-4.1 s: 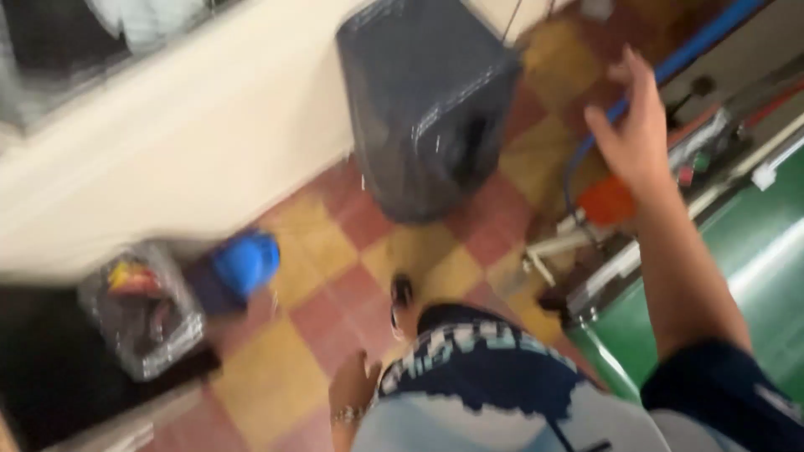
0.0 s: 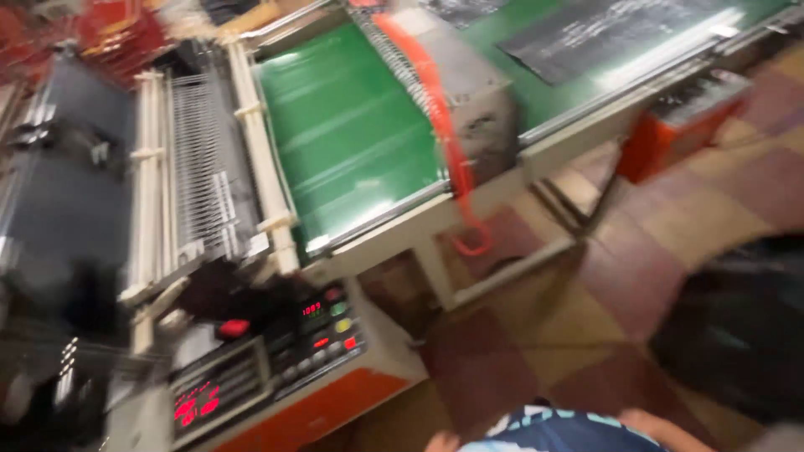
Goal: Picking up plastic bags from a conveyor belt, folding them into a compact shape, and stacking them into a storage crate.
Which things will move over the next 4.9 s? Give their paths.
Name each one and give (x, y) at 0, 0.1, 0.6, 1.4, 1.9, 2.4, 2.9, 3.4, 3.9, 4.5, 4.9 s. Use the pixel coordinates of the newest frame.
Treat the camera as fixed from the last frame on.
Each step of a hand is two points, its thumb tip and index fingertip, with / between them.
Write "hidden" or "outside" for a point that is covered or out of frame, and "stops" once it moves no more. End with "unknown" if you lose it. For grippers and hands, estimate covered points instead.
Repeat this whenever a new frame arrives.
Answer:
dark gray plastic bag: (616, 31) (616, 31) (616, 31) (616, 31) (616, 31) (616, 31) (614, 22) outside (571, 74) (559, 73) (594, 39)
left hand: (471, 415)/(466, 415) (498, 397)/(493, 400) (632, 280)/(630, 285) outside outside (709, 13)/outside outside outside (585, 58)/(581, 68) (581, 17)/(577, 25) (612, 57)/(593, 46)
right hand: (592, 418)/(609, 440) (611, 420)/(624, 436) (677, 282)/(685, 281) (719, 38)/(724, 33) outside outside outside outside (534, 30)/(527, 30) (508, 72)/(495, 78) (571, 12)/(571, 5)

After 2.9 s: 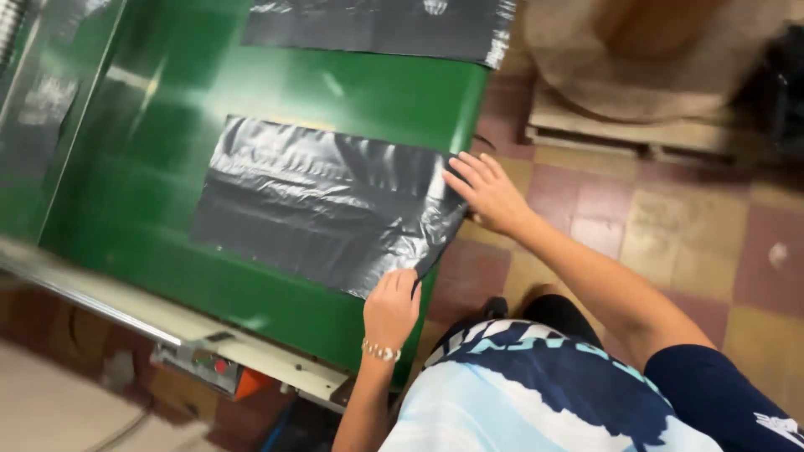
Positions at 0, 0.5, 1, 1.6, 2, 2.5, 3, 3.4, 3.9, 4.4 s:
dark gray plastic bag: (327, 205) (314, 204) (287, 206) (278, 194) (278, 206) (277, 203) (312, 187) (305, 194) (303, 172) (303, 172)
left hand: (418, 285)/(413, 281) (381, 298)/(379, 293) (205, 232)/(199, 237) (246, 179)/(248, 181) (208, 262)/(231, 224) (305, 257)/(295, 263) (272, 208)/(306, 207) (287, 213)/(282, 225) (482, 100)/(450, 45) (469, 62)/(462, 61)
right hand: (471, 216)/(447, 180) (434, 160)/(426, 164) (249, 131)/(240, 124) (247, 143)/(235, 135) (296, 148)/(277, 144) (323, 157)/(304, 157) (343, 201)/(333, 207) (329, 172)/(333, 181) outside outside

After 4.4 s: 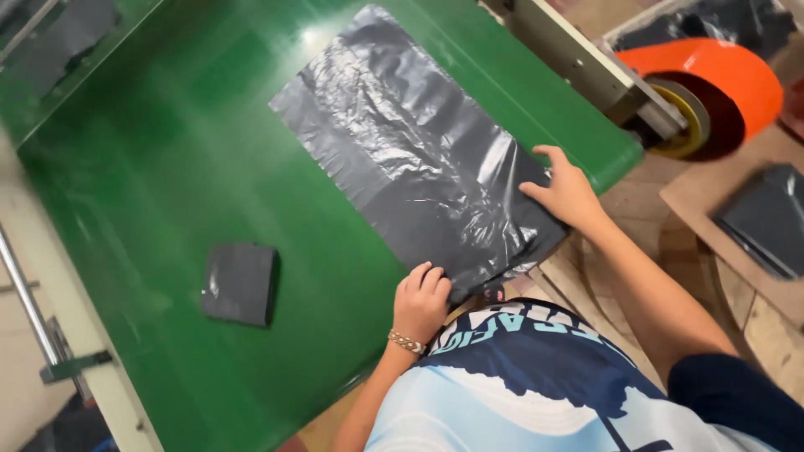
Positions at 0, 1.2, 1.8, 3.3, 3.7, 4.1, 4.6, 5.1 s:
dark gray plastic bag: (240, 284) (240, 284) (240, 284) (240, 284) (240, 284) (240, 284) (240, 284) (258, 289)
dark gray plastic bag: (421, 157) (401, 150) (409, 157) (417, 173) (441, 170) (456, 158) (271, 259) (265, 270)
left hand: (447, 291)/(444, 283) (415, 155)/(393, 133) (334, 166)/(374, 156) (417, 238)/(412, 241) (399, 156)/(408, 181) (415, 162)/(404, 156) (226, 262)/(214, 262) (240, 257)/(219, 260)
right hand: (525, 193)/(540, 155) (415, 101)/(439, 67) (421, 89)/(419, 79) (429, 243)/(404, 218) (466, 174)/(459, 181) (467, 167)/(464, 172) (283, 269)/(287, 254) (263, 276)/(279, 254)

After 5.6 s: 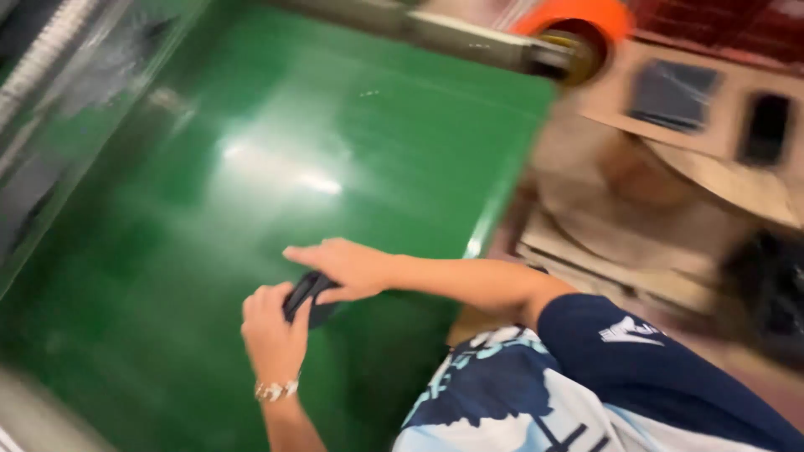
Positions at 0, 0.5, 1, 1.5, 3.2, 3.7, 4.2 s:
dark gray plastic bag: (308, 301) (651, 130) (667, 107) hidden hidden hidden hidden
dark gray plastic bag: (309, 296) (656, 122) (673, 97) (669, 104) stops
left hand: (310, 297)/(293, 290) (637, 138)/(630, 119) (638, 112)/(614, 117) (627, 119)/(610, 124) (443, 384)/(445, 384) (438, 410)/(442, 412) (374, 437)/(380, 437)
right hand: (321, 299)/(294, 251) (686, 109)/(697, 104) (701, 85)/(699, 87) (634, 97)/(640, 70) unknown

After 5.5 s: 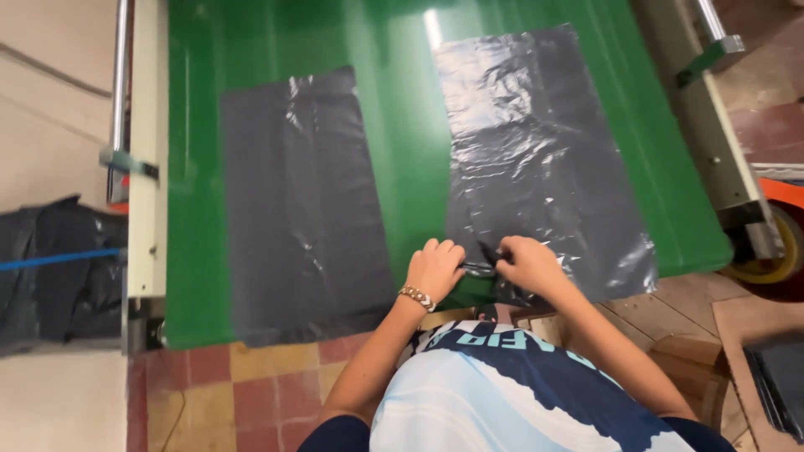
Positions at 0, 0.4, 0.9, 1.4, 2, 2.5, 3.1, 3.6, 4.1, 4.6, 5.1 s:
glossy dark gray plastic bags: (543, 163) (534, 163) (525, 174) (523, 170) (535, 184) (534, 190) (545, 194) (563, 195) (529, 177) (509, 180) (513, 174)
left hand: (462, 274)/(457, 263) (462, 280)/(460, 262) (462, 267)/(463, 271) (486, 317)/(482, 309) (484, 244)/(481, 239) (475, 257)/(471, 253) (498, 303)/(481, 248) (507, 277)/(507, 283) (455, 176)/(462, 164) (436, 133)/(436, 150) (486, 152)/(485, 159)
right hand: (498, 265)/(504, 258) (527, 242)/(527, 238) (585, 196)/(580, 196) (500, 265)/(502, 257) (538, 309)/(523, 317) (605, 297)/(609, 292) (632, 293)/(634, 298) (668, 274)/(717, 265) (642, 122)/(615, 133) (550, 125)/(555, 86) (547, 121)/(548, 105)

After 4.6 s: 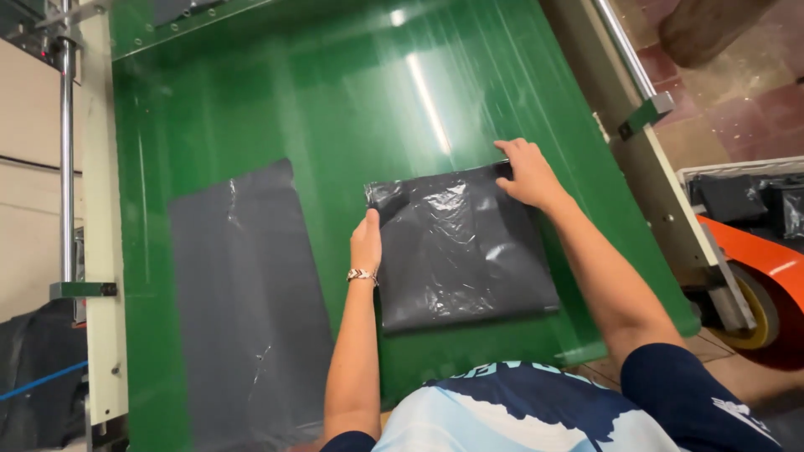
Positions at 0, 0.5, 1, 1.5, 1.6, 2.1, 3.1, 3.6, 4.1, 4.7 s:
glossy dark gray plastic bags: (462, 249) (461, 246) (460, 275) (463, 284) (462, 279) (467, 278) (522, 316) outside hidden hidden
left hand: (378, 214)/(385, 225) (425, 235)/(426, 240) (374, 254)/(394, 257) (459, 287)/(449, 251) (453, 292)/(435, 251) (421, 315)/(413, 317) (489, 295)/(490, 287) (518, 370)/(520, 364) (356, 378)/(340, 376) (327, 375)/(320, 378)
right hand: (498, 185)/(497, 145) (493, 184)/(493, 165) (532, 292)/(528, 286) (441, 291)/(446, 253) (448, 287)/(460, 244) (441, 329)/(433, 290) (552, 313)/(573, 264) outside (664, 313)/(663, 302) (340, 408)/(323, 373)

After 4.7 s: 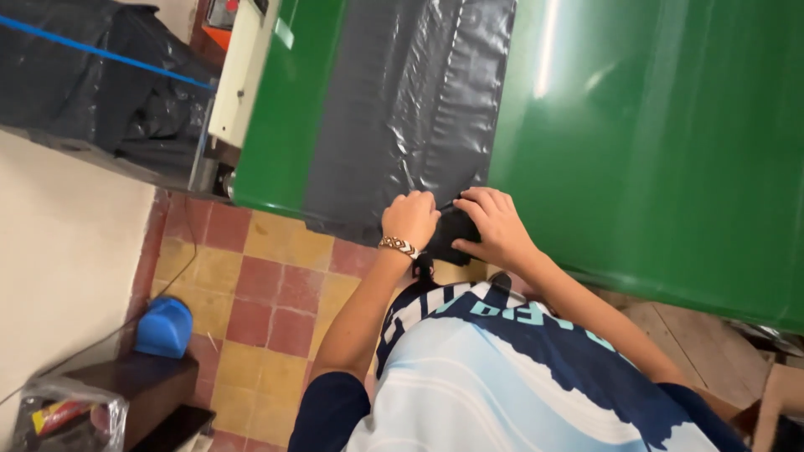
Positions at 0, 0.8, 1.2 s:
left hand: (437, 213)/(429, 213) (324, 221)/(315, 249) (316, 227)/(317, 229)

